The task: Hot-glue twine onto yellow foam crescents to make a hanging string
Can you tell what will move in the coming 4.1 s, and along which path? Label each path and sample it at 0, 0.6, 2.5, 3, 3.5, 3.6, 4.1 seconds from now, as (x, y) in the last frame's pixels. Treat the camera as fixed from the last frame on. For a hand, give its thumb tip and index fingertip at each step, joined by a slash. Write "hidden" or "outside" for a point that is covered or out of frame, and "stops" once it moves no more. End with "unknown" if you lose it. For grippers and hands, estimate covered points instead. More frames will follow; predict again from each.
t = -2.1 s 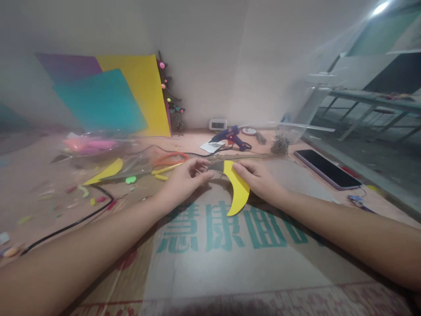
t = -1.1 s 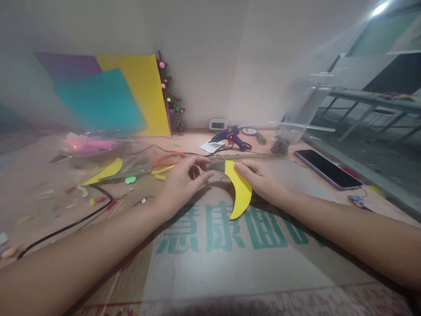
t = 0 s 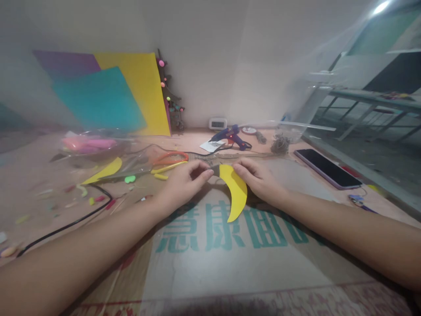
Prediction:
yellow foam crescent with gray tip: (237, 190) (238, 167) (232, 179) (226, 167) (231, 168) stops
piece of twine: hidden (224, 174) (262, 153) (243, 160) (245, 191) stops
left hand: (213, 172)/(210, 176) (205, 162)/(204, 167) (208, 164)/(199, 181) (204, 161)/(196, 176) (212, 170)/(203, 183) (213, 172)/(205, 185) (212, 170)/(207, 183)

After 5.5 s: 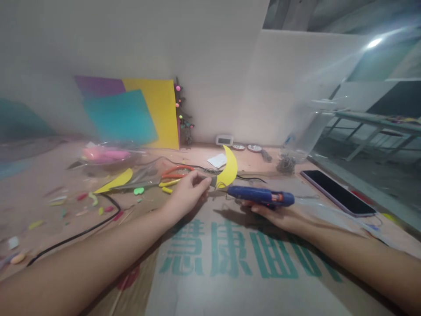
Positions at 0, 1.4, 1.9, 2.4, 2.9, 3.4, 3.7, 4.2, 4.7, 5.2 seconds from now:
yellow foam crescent with gray tip: (230, 169) (228, 173) (228, 174) (228, 174) (228, 174) (228, 174) (228, 173) (227, 177) (231, 179) (235, 185)
blue hot glue gun: (260, 196) (254, 194) (253, 197) (252, 199) (251, 198) (253, 197) (254, 194) (254, 193) (267, 176) (283, 157)
left hand: (213, 177)/(208, 182) (215, 179)/(207, 187) (215, 180)/(207, 186) (215, 180)/(207, 186) (215, 180)/(207, 186) (216, 181)/(208, 187) (216, 180)/(208, 186) (217, 182)/(208, 188) (219, 185)/(210, 191) (219, 185)/(211, 191)

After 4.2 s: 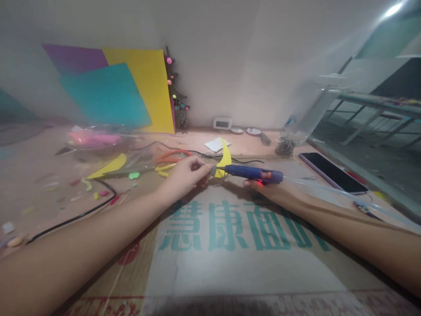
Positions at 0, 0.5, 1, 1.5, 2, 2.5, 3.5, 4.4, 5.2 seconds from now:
yellow foam crescent with gray tip: (226, 160) (229, 161) (233, 167) (235, 167) (235, 168) (235, 160) (215, 138) (230, 151) (236, 175)
blue hot glue gun: (253, 174) (269, 156) (288, 134) (243, 121) (221, 130) (228, 129) stops
piece of twine: hidden hidden (227, 187) (242, 188) (241, 188) (241, 188) (250, 166) (248, 166) (249, 190)
left hand: (215, 165)/(206, 171) (217, 167)/(208, 174) (217, 168)/(208, 174) (218, 170)/(210, 175) (219, 170)/(211, 175) (217, 164)/(208, 170) (203, 150)/(200, 157) (216, 167)/(208, 168) (218, 180)/(215, 179)

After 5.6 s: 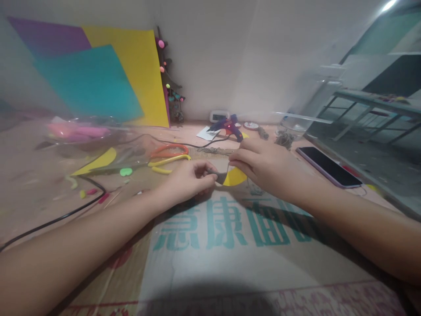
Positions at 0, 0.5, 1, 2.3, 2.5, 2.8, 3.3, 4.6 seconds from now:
yellow foam crescent with gray tip: (237, 176) (239, 178) (242, 179) (258, 195) (259, 194) (248, 162) (249, 161) (225, 141)
piece of twine: (226, 172) (228, 171) (230, 170) (246, 161) (239, 158) (225, 160) (221, 177) (230, 169)
left hand: (216, 178)/(215, 180) (219, 179)/(217, 184) (222, 181)/(223, 184) (224, 189)/(224, 193) (225, 189)/(223, 192) (222, 174)/(218, 178) (223, 173)/(217, 179) (216, 165)/(210, 168)
right hand: (236, 160)/(233, 163) (236, 162)/(232, 166) (239, 156)/(236, 161) (289, 89)/(281, 125) (253, 126)/(254, 132) (239, 152)/(228, 139) (226, 177)/(215, 165) (236, 157)/(233, 162)

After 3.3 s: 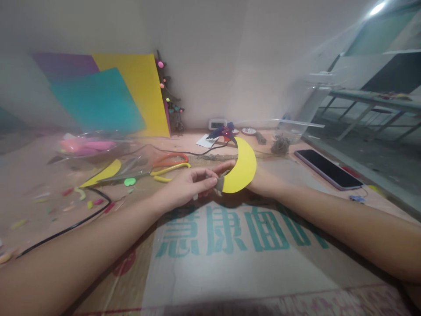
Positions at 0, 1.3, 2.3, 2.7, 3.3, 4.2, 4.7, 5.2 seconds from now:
yellow foam crescent with gray tip: (245, 168) (221, 149) (224, 156) (223, 158) (224, 156) (222, 159) (228, 152) (226, 153)
piece of twine: (219, 184) (227, 176) hidden hidden (242, 159) (240, 159) (242, 158) (243, 157)
left hand: (220, 181)/(215, 186) (214, 173)/(208, 175) (219, 178)/(213, 179) (215, 174)/(213, 176) (216, 174)/(210, 178) (213, 170)/(211, 168) (217, 174)/(212, 178) (216, 176)/(214, 179)
right hand: (223, 184)/(213, 172) (231, 164)/(230, 169) (223, 175)/(220, 175) (222, 176)/(219, 175) (223, 175)/(219, 175) (223, 176)/(220, 179) (227, 167)/(227, 173) (225, 171)/(223, 174)

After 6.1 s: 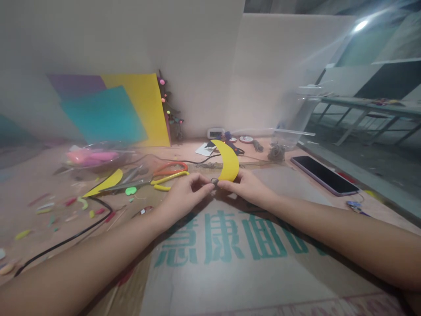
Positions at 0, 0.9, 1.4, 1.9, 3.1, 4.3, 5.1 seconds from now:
yellow foam crescent with gray tip: (230, 162) (229, 164) (225, 169) (234, 166) (218, 214) (223, 217) (224, 213)
piece of twine: hidden hidden hidden hidden (224, 165) (220, 185) (229, 168)
left hand: (214, 185)/(210, 188) (215, 186)/(217, 179) (215, 186)/(211, 192) (206, 173)/(202, 184) (209, 178)/(205, 186) (215, 188)/(208, 196) (214, 184)/(209, 193)

